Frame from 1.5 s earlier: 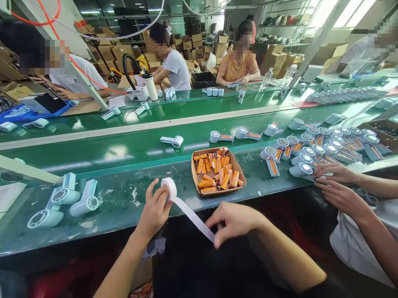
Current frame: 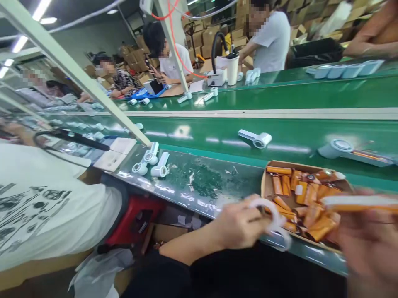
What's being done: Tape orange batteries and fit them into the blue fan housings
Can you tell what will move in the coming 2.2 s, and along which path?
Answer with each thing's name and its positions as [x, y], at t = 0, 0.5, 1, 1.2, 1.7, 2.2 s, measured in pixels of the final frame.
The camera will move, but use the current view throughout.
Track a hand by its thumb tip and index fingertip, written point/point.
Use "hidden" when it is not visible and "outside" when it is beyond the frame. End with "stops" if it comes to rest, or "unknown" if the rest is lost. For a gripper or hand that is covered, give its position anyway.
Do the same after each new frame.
white tape roll: [266, 215] [227, 185] stops
orange battery with white tape: [362, 204] [390, 216] [385, 169] [327, 142] hidden hidden
light blue fan housing: [256, 138] [268, 131] [292, 147] [295, 148] [289, 148] [297, 144]
left hand: [262, 223]/[262, 212] [271, 130]/[260, 137] [269, 153]/[271, 151] [271, 152]/[273, 150] [290, 142]/[287, 143] [292, 145]/[290, 137]
right hand: [338, 203]/[342, 190] outside [396, 166]/outside [323, 141]/[329, 134] [294, 153]/[288, 148] [311, 152]/[303, 151]

